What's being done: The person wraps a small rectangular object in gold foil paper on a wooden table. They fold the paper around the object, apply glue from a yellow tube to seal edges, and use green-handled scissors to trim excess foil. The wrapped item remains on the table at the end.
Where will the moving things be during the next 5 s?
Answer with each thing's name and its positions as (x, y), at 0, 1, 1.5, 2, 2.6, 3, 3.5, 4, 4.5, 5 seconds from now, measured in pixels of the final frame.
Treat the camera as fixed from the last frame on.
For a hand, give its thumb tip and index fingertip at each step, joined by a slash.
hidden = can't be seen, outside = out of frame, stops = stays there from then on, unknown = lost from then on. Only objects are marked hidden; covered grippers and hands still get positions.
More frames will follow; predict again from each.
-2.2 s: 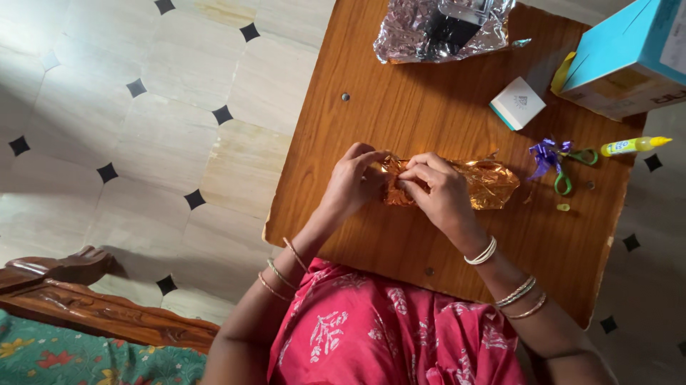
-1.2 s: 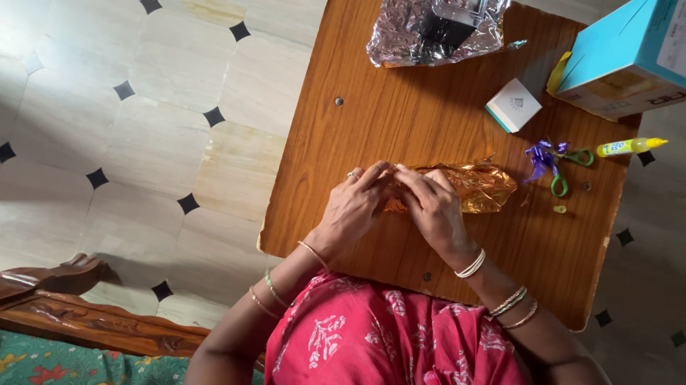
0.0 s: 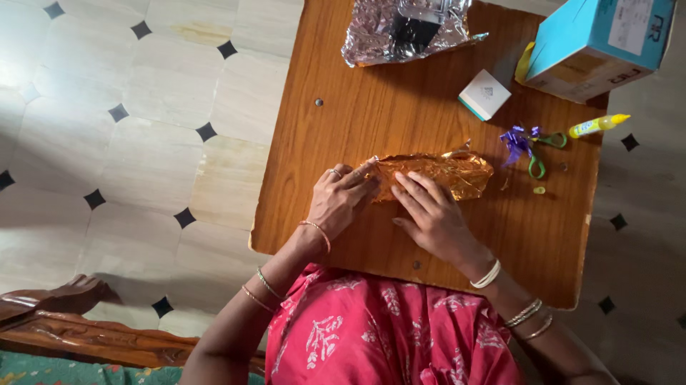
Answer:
gold foil-wrapped package: (429, 175) (421, 176) (429, 173) (429, 174) (433, 173) (430, 170) (434, 168) (432, 147) (432, 141) (428, 139)
left hand: (373, 193)/(377, 180) (380, 203)/(378, 176) (379, 196)/(375, 180) (371, 183)/(375, 163) (372, 168)/(370, 142) (379, 150)/(370, 136) (377, 144)/(367, 146) (375, 129)/(370, 126) (358, 136)/(373, 125) (364, 134)/(372, 129)
right hand: (395, 220)/(396, 184) (424, 202)/(435, 152) (390, 174)/(383, 154) (385, 176)/(387, 160) (384, 174)/(391, 163) (383, 171)/(391, 160) (383, 170)/(390, 155) (380, 146)/(389, 133) (378, 138)/(389, 122) (379, 135)/(384, 119)

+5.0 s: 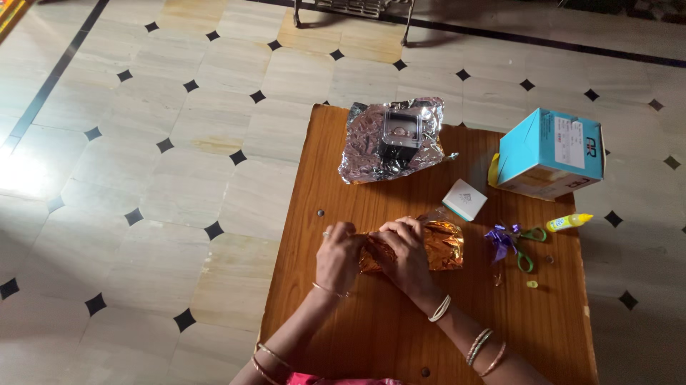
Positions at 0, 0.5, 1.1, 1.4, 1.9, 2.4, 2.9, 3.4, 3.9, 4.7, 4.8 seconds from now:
gold foil-wrapped package: (414, 247) (410, 247) (413, 242) (409, 242) (405, 255) (401, 255) (401, 256) (401, 253) stops
left hand: (357, 245)/(364, 241) (361, 257)/(365, 238) (380, 270)/(363, 233) (411, 241)/(399, 208) (403, 239)/(395, 214) (395, 242)/(394, 220) (391, 243)/(395, 236) (393, 240)/(394, 231) (394, 246)/(402, 237) stops
right hand: (369, 246)/(373, 232) (372, 242)/(369, 230) (380, 269)/(377, 239) (383, 272)/(378, 249) (423, 253)/(413, 226) (425, 234)/(412, 221) (445, 234)/(444, 217) (424, 247)/(425, 218) (523, 268)/(532, 252) (517, 264)/(518, 238) (520, 265)/(524, 241)

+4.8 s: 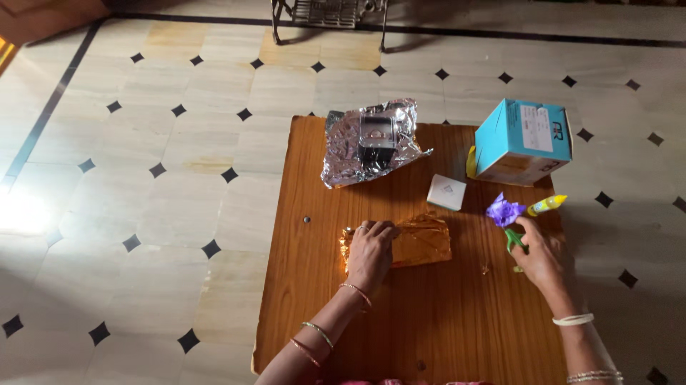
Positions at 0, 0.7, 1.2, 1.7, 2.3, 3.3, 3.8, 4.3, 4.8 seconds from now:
green-handled scissors: (512, 232) (522, 248) (543, 256) (479, 262) (447, 274) (431, 245) (418, 241) (455, 225) (524, 206)
purple ribbon bow: (504, 212) (494, 240) (519, 233) (466, 236) (433, 250) (406, 248) (400, 248) (439, 230) (491, 220)
left hand: (389, 237)/(398, 231) (392, 239)/(396, 229) (395, 240)/(397, 228) (411, 261)/(396, 232) (416, 258)/(402, 222) (400, 244)/(401, 233) (398, 229)/(389, 235) (394, 221)/(391, 223) (396, 228)/(395, 224)
right hand: (517, 243)/(519, 218) (518, 265)/(538, 240) (543, 284)/(542, 245) (489, 284)/(463, 251) (443, 297)/(452, 269) (417, 251)/(427, 233) (411, 243)/(416, 228) (448, 226)/(456, 214) (509, 208)/(513, 192)

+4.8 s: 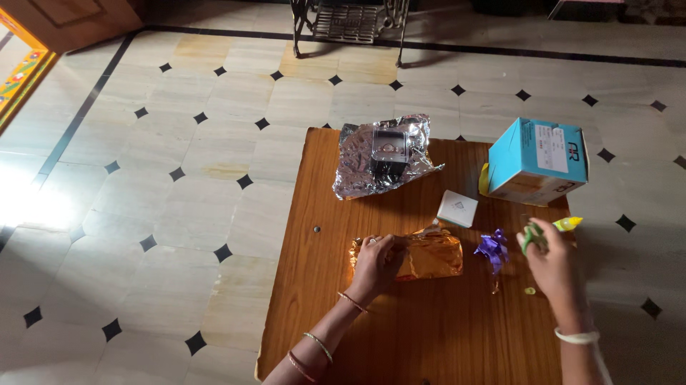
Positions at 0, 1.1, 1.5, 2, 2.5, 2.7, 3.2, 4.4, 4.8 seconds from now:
gold foil-wrapped package: (411, 257) (416, 267) (413, 267) (413, 269) (412, 275) (414, 275) (416, 278) (418, 283) (418, 284)
green-handled scissors: (531, 234) (444, 322) (433, 318) (440, 331) (435, 329) (432, 329) (439, 332) (445, 334) (445, 340)
left hand: (404, 250)/(403, 246) (410, 267)/(410, 241) (412, 267)/(398, 238) (411, 267)/(403, 253) (411, 272)/(407, 264) (412, 275)/(411, 269) (412, 276)/(413, 271) (425, 312)/(423, 301) (425, 304)/(423, 300)
right hand: (516, 236)/(520, 221) (436, 331)/(440, 311) (438, 336)/(439, 317) (443, 343)/(436, 338) (441, 328)/(429, 341) (436, 326)/(426, 339) (441, 344)/(438, 345) (450, 357)/(446, 346) (447, 362)/(444, 351)

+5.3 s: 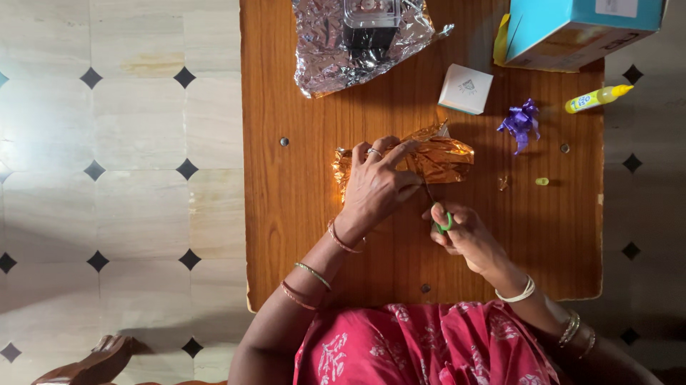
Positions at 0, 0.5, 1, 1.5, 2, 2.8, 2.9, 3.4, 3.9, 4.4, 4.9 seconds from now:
green-handled scissors: (437, 210) (438, 212) (468, 231) (457, 221) (443, 223) (435, 210) (437, 212) (436, 210) (436, 208) (435, 204) (435, 200)
right hand: (439, 210)/(429, 221) (436, 223)/(438, 225) (467, 249)/(477, 222) (465, 236)/(458, 222) (450, 231)/(452, 238) (443, 211)/(440, 225) (439, 215)/(439, 228) (443, 207)/(429, 219) (439, 212)/(442, 222) (437, 207)/(441, 220) (437, 209)/(440, 212)

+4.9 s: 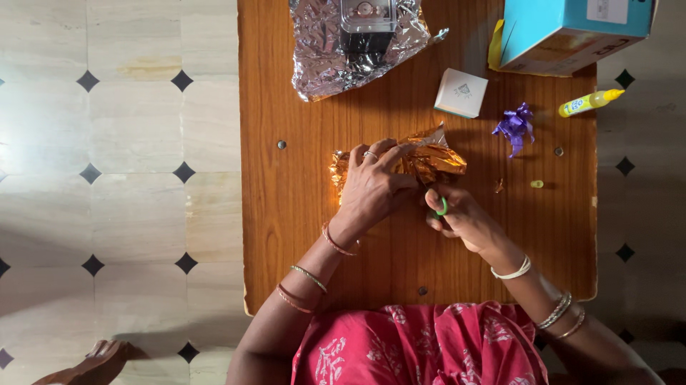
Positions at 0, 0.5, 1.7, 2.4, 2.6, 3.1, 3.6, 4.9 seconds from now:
green-handled scissors: (433, 198) (431, 192) (430, 188) (446, 210) (450, 204) (454, 212) (440, 201) (424, 185)
left hand: (412, 195)/(413, 189) (413, 195)/(412, 186) (410, 180)/(410, 171) (401, 165)/(401, 149) (410, 176)/(408, 162) (414, 190)/(407, 166) (416, 185)/(411, 174) (404, 169)/(407, 156)
right hand: (435, 206)/(438, 210) (429, 197)/(430, 203) (425, 191)/(424, 194) (463, 233)/(446, 207) (461, 234)/(453, 217) (475, 238)/(449, 218) (455, 214)/(439, 200) (417, 191)/(410, 184)

